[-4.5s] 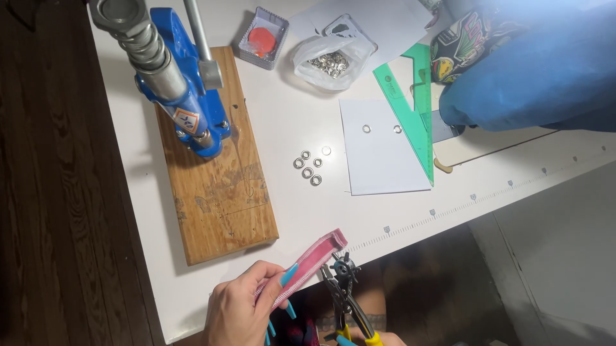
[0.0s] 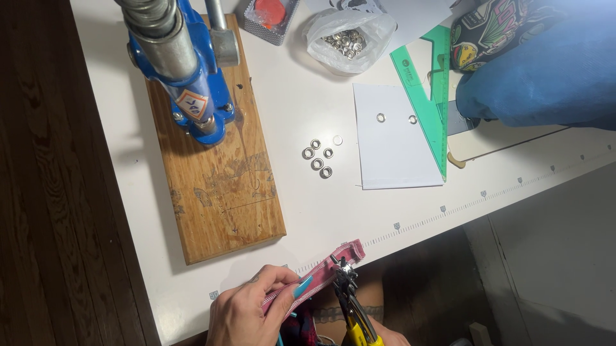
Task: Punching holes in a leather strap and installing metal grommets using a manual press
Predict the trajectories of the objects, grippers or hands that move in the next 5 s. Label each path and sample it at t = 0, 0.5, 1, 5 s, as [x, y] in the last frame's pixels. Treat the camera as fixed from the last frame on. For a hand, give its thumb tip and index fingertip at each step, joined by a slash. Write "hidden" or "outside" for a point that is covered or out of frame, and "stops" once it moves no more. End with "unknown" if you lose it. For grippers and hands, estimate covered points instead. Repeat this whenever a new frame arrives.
pink strap: [313, 282] [309, 284] [295, 293] hidden
left hand: [294, 288]/[293, 282] [290, 294]/[292, 291] [241, 305]/[239, 295] unknown

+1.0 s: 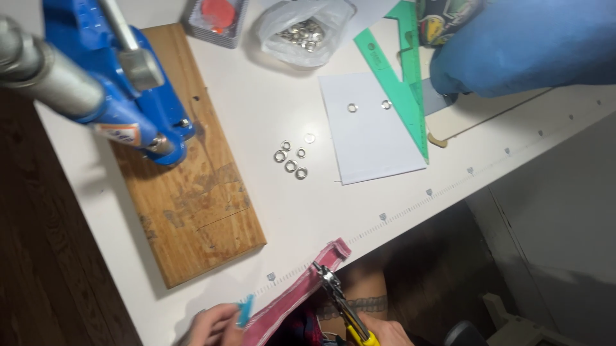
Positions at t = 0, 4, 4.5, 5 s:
pink strap: [294, 294] hidden [279, 289] [309, 287]
yellow-handled rotary punch pliers: [345, 308] hidden [363, 270] [373, 277]

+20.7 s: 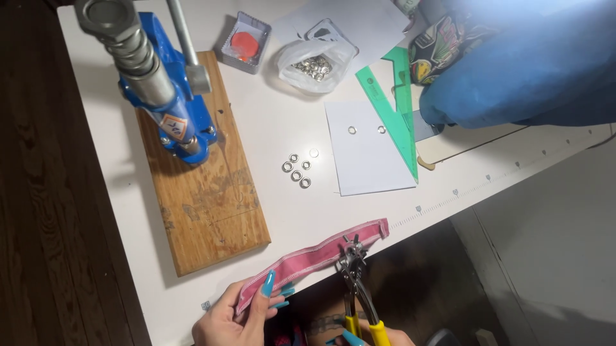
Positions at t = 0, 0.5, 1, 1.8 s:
pink strap: [310, 259] [302, 263] [301, 267] [300, 268]
yellow-handled rotary punch pliers: [359, 296] [348, 300] [339, 303] [335, 305]
left hand: [263, 283]/[266, 277] [253, 288]/[254, 279] [252, 300]/[253, 289] [238, 301]/[240, 293]

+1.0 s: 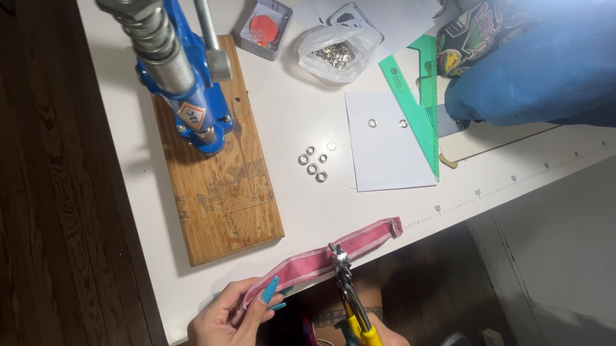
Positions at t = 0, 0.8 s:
left hand: [265, 293]/[267, 281] [251, 292]/[253, 284]
right hand: [344, 302]/[342, 293] [351, 315]/[356, 311]

